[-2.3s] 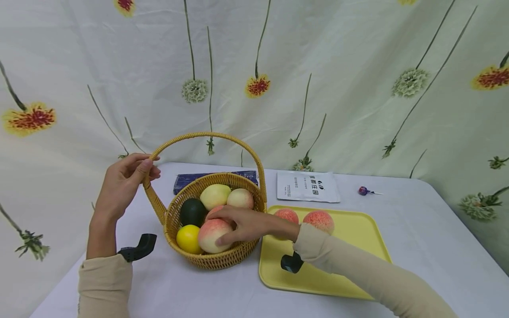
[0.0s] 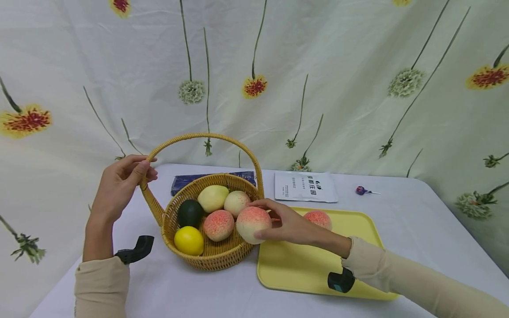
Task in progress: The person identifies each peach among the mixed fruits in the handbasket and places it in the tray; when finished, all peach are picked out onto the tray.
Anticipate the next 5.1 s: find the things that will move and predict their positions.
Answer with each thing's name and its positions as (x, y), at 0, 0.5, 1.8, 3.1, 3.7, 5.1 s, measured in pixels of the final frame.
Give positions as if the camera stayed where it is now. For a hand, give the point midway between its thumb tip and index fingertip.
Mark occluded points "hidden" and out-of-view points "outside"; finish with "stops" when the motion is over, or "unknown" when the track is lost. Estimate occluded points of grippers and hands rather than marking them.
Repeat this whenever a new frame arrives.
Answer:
cream and pink peach: (254, 224) (264, 224) (291, 226) (323, 220) (342, 217) (353, 220)
right hand: (242, 218) (252, 217) (281, 219) (314, 212) (332, 209) (341, 211)

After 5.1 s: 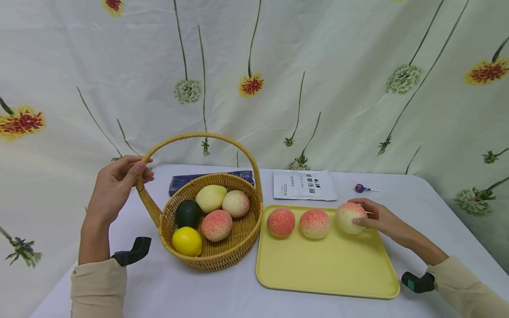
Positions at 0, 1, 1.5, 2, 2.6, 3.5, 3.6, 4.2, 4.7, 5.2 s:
right hand: (340, 209) (340, 217) (340, 220) (339, 221) (339, 217) (336, 209) (335, 208) (310, 201) (289, 202) (267, 205)

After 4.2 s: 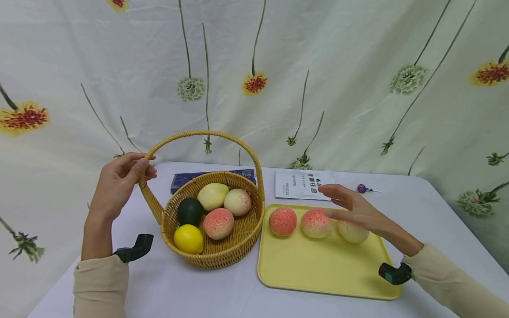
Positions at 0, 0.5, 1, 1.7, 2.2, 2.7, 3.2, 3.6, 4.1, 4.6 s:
right hand: (312, 200) (291, 202) (269, 204) (244, 209) (230, 208) (222, 203) (211, 200) (204, 198) (195, 200) (198, 199)

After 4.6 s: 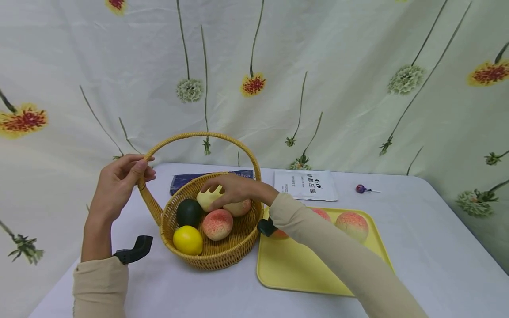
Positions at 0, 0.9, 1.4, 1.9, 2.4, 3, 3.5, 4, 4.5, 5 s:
speckled pink peach: (218, 224) (218, 224) (218, 224) (218, 224) (217, 226) (218, 226) (215, 226) (217, 222) (221, 219) (229, 214)
right hand: (197, 201) (198, 205) (195, 207) (194, 213) (197, 222) (200, 223) (198, 221) (201, 215) (207, 213) (213, 211)

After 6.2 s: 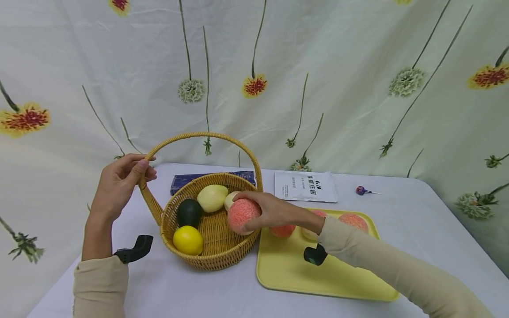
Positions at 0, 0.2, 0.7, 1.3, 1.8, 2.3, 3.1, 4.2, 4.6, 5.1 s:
speckled pink peach: (244, 216) (245, 214) (247, 215) (252, 218) (260, 224) (267, 237) (277, 255) (282, 258) stops
right hand: (228, 214) (228, 213) (233, 210) (238, 215) (247, 222) (254, 236) (266, 254) stops

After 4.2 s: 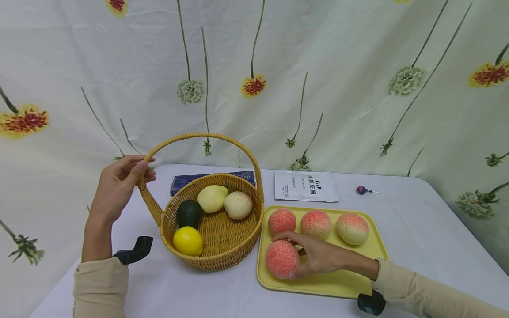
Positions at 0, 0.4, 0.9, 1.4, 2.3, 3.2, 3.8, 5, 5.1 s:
right hand: (270, 258) (269, 257) (269, 255) (270, 255) (271, 262) (270, 260) (271, 246) (226, 210) (224, 208)

